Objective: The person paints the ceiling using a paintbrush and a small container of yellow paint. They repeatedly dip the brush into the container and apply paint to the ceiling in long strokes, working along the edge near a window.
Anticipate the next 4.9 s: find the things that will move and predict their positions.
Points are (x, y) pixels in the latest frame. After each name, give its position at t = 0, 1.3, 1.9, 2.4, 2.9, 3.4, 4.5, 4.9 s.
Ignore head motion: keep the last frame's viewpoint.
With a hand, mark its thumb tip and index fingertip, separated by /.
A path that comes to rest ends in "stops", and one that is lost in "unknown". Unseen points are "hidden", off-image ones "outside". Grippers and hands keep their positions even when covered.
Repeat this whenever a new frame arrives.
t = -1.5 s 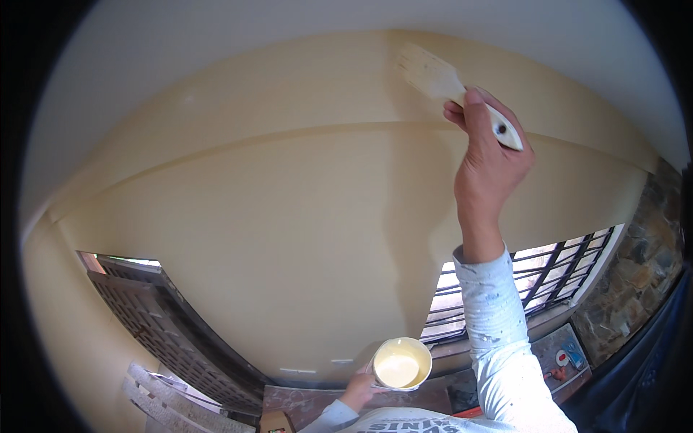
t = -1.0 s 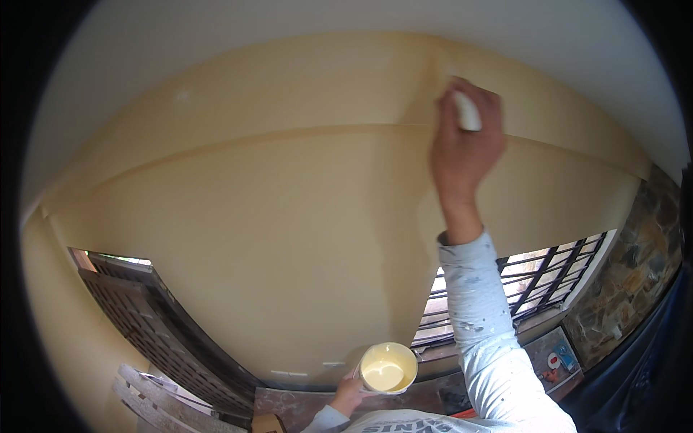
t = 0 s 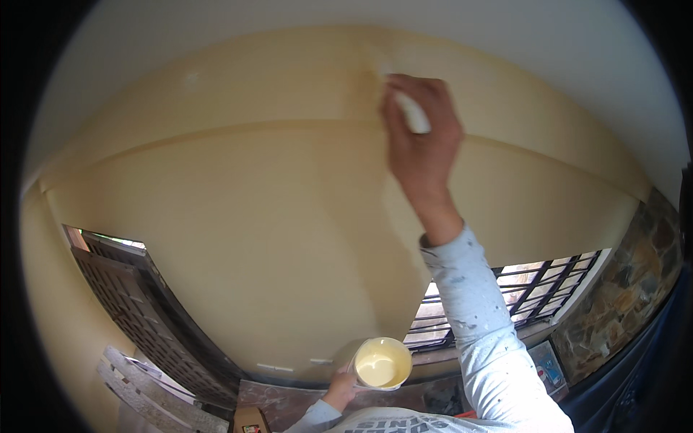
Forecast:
white-handled paintbrush: (398, 92) (352, 88) (339, 83) (313, 80) (347, 68) (377, 68) (404, 84) (346, 76)
right hand: (390, 96)/(394, 82) (332, 97)/(329, 84) (338, 82)/(331, 70) (307, 83)/(301, 74) (339, 72)/(336, 64) (369, 73)/(368, 65) (394, 88)/(393, 74) (339, 78)/(334, 71)

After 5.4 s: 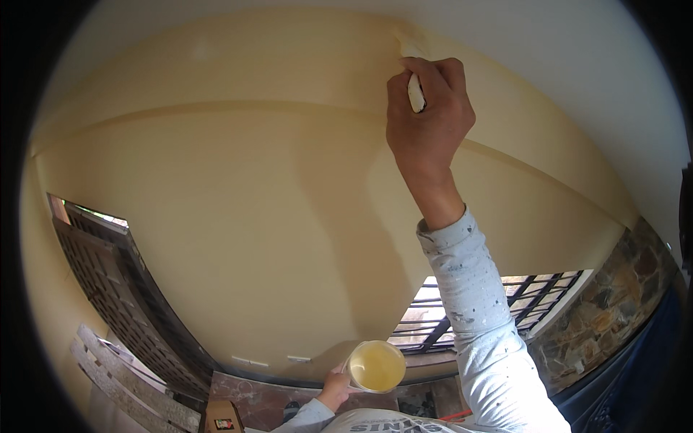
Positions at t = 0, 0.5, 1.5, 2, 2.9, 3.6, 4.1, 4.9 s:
white-handled paintbrush: (413, 70) (451, 82) (531, 117) (493, 117) (382, 83) (560, 211) (489, 367) (435, 381)
small tub of yellow paint: (376, 367) (378, 369) (385, 372) (387, 374) (385, 372) (387, 374) (426, 376) (441, 379)
left hand: (352, 374)/(353, 357) (354, 375)/(356, 358) (360, 380)/(362, 361) (364, 381)/(367, 362) (362, 388)/(374, 366) (366, 391)/(374, 372) (409, 375)/(409, 362) (418, 385)/(426, 365)
right hand: (401, 75)/(404, 66) (442, 82)/(444, 75) (528, 119)/(528, 110) (490, 117)/(498, 106) (375, 94)/(382, 82) (568, 232)/(565, 221) (501, 370)/(500, 365) (431, 382)/(430, 379)

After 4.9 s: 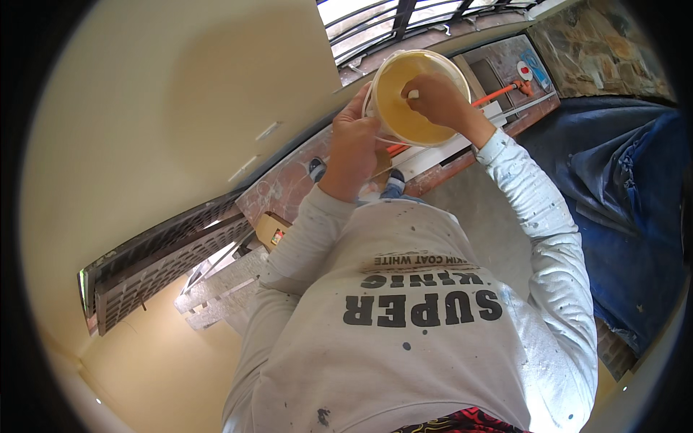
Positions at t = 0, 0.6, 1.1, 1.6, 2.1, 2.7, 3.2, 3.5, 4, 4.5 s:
white-handled paintbrush: (415, 97) (439, 87) (505, 99) hidden hidden hidden hidden hidden hidden hidden
small tub of yellow paint: (418, 100) (408, 92) (390, 92) (374, 93) (353, 108) (348, 112) (343, 108) (342, 110) (341, 109) (334, 109)
left hand: (382, 123)/(382, 83) (379, 111)/(370, 78) (362, 120)/(357, 87) (340, 128)/(337, 94) (326, 143)/(312, 109) (323, 150)/(309, 111) (320, 146)/(304, 111) (320, 150)/(302, 111) (321, 150)/(302, 112) (314, 150)/(296, 112)
right hand: (408, 101)/(406, 95) (467, 83)/(456, 79) (525, 100)/(520, 94) unknown

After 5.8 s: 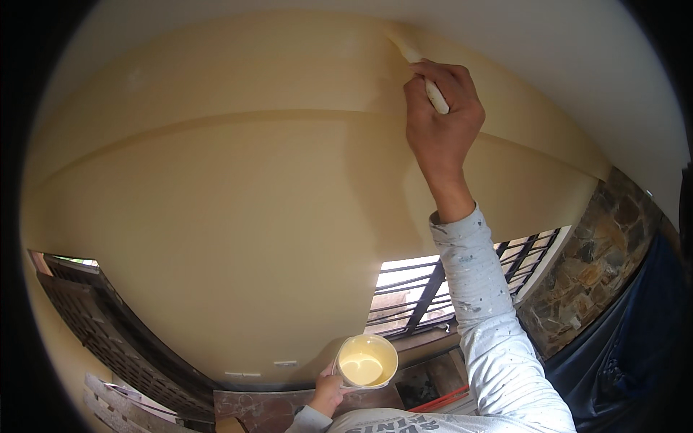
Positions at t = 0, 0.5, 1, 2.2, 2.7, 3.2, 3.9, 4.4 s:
white-handled paintbrush: (420, 70) (449, 76) (486, 88) (461, 85) (486, 91) (504, 97) (543, 120) (515, 116)
left hand: (344, 380)/(341, 356) (346, 381)/(343, 357) (348, 379)/(346, 356) (351, 381)/(348, 356) (350, 381)/(347, 356) (352, 382)/(349, 357) (355, 382)/(357, 361) (355, 382)/(353, 357)
right hand: (419, 78)/(417, 67) (447, 83)/(445, 73) (486, 95)/(481, 84) (459, 94)/(458, 84) (485, 99)/(484, 89) (504, 106)/(502, 96) (541, 123)/(541, 116) (517, 125)/(518, 114)

